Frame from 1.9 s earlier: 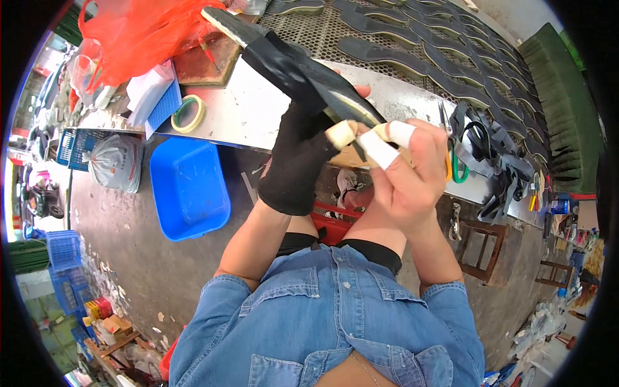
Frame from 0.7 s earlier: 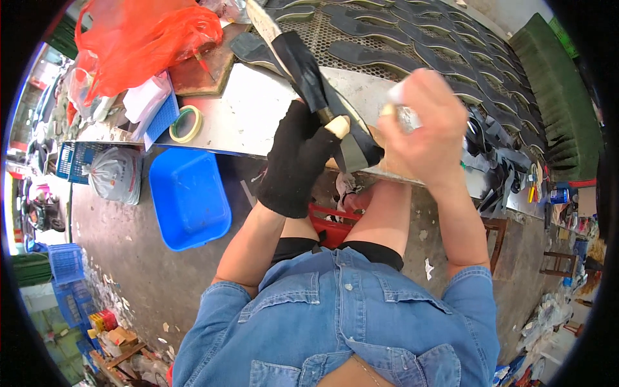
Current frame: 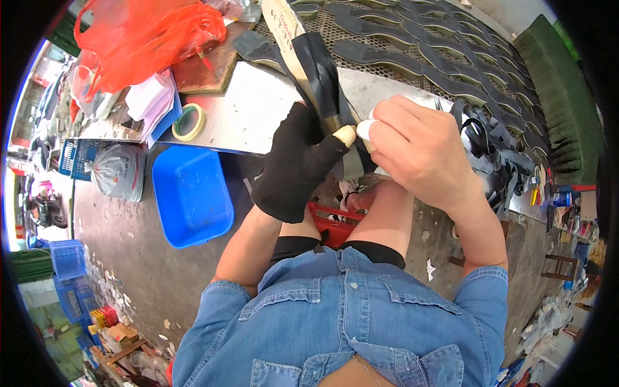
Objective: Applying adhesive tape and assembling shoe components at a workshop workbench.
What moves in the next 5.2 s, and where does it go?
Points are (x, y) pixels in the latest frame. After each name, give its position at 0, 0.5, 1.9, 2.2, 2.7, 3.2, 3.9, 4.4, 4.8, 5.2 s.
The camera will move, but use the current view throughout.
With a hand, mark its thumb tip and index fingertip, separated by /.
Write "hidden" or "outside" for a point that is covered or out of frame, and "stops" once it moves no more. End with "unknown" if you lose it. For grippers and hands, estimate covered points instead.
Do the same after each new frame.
black wedge shoe sole with black edge wrap: (319, 82) (309, 86) (281, 94) (257, 135) (263, 149) (272, 103) (287, 97) (298, 99) (312, 103) (331, 99)
left hand: (350, 131)/(332, 117) (343, 124)/(335, 102) (357, 143)/(332, 95) (363, 152)/(328, 90) (365, 152)/(321, 91) (326, 132)/(309, 92) (348, 133)/(319, 97) (344, 135)/(328, 102) (351, 144)/(337, 109) (359, 151)/(351, 110)
right hand: (380, 143)/(383, 134) (396, 137)/(385, 117) (376, 139)/(384, 134) (373, 144)/(377, 140) (364, 138)/(373, 132) (390, 132)/(394, 129) (364, 143)/(374, 136) (379, 150)/(388, 123) (366, 133)/(370, 115) (363, 126)/(367, 109)

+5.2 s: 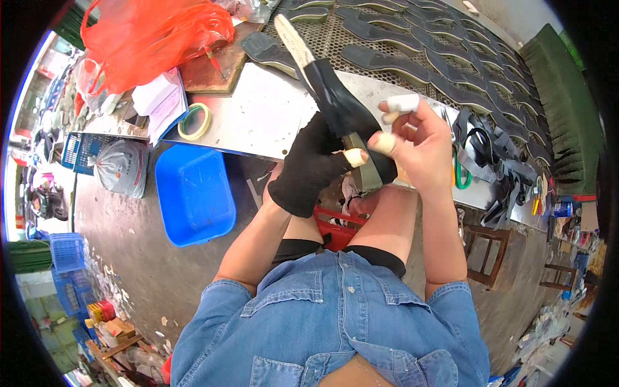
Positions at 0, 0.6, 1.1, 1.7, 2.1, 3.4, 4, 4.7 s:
black wedge shoe sole with black edge wrap: (339, 106) (378, 113) (357, 132) (369, 133) (368, 132) (370, 114) (370, 115) (373, 99)
left hand: (365, 160)/(358, 118) (378, 177)/(361, 145) (328, 172)/(388, 150) (341, 151)/(372, 153) (345, 155)/(372, 162) (359, 134)/(360, 121) (345, 128)/(355, 110) (341, 108)/(359, 104)
right hand: (370, 134)/(374, 118) (378, 116)/(389, 97) (418, 117)/(410, 105) (428, 121)/(423, 112) (426, 113)/(424, 111) (394, 103)/(404, 94) (378, 115)/(390, 102) (391, 114)/(385, 107)

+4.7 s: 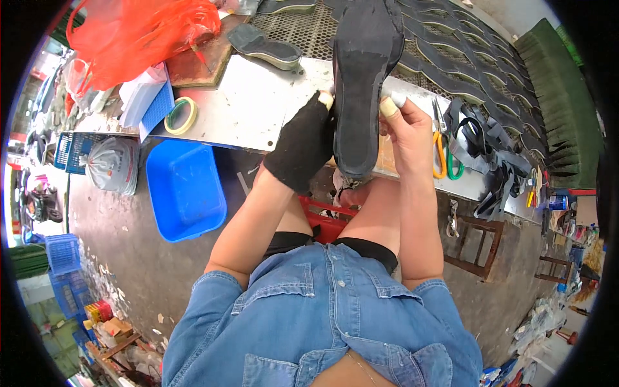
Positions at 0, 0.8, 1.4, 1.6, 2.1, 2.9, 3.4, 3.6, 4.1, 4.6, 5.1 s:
black wedge shoe sole with black edge wrap: (361, 87) (370, 99) (363, 118) (365, 75) (332, 176) (333, 184) (335, 172) (334, 174) (334, 175) (334, 176) (301, 195)
left hand: (327, 96)/(347, 92) (328, 116)/(362, 122) (315, 126)/(329, 116) (307, 118)/(323, 74) (312, 114)/(359, 132) (349, 145)/(373, 160) (338, 139)/(359, 144) (332, 152)/(358, 149) (368, 162)/(360, 132) (368, 166)/(357, 126) (318, 149)/(340, 162)
right hand: (379, 102)/(374, 95) (392, 88)/(382, 95) (424, 97)/(419, 84) (423, 109)/(418, 100) (411, 103)/(398, 89) (385, 105)/(364, 115) (384, 104)/(366, 95) (388, 110)/(385, 106) (385, 123)/(388, 100) (381, 123)/(398, 124) (370, 117)/(354, 124)

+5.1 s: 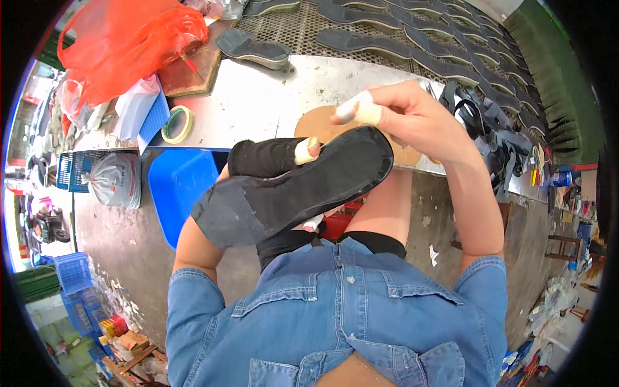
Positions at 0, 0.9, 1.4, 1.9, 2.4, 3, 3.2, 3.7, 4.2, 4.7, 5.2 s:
black wedge shoe sole with black edge wrap: (298, 192) (288, 188) (284, 205) (283, 204) (313, 181) (323, 151) (324, 148) (330, 143) (339, 143) (339, 138) (330, 126)
left hand: (310, 144)/(335, 156) (315, 163)/(326, 164) (324, 183)/(330, 182) (297, 203)/(308, 193) (324, 152)/(341, 144) (315, 116)/(338, 108) (303, 108)/(327, 96) (302, 104)/(317, 91) (299, 90)/(325, 91) (324, 93)/(326, 98) (303, 69)/(311, 83)
right hand: (359, 107)/(344, 115) (373, 109)/(359, 106) (343, 166)/(338, 160) (355, 143)/(344, 146) (365, 107)/(345, 105) (347, 101)/(358, 116) (360, 92)/(352, 97) (357, 97)/(343, 106) (351, 107)/(356, 78) (352, 102)/(355, 105) (345, 118)/(345, 114)

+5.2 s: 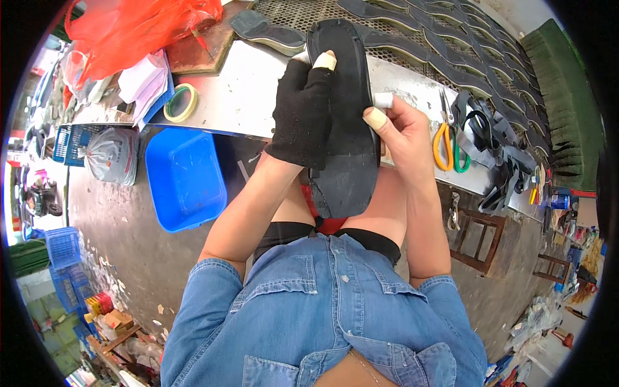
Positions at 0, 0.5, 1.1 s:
black wedge shoe sole with black edge wrap: (346, 118) (345, 112) (351, 136)
left hand: (326, 56)/(331, 71) (309, 49)/(324, 55) (325, 83)/(360, 94)
right hand: (363, 112)/(362, 108) (362, 134)/(362, 118) (335, 134)/(379, 46)

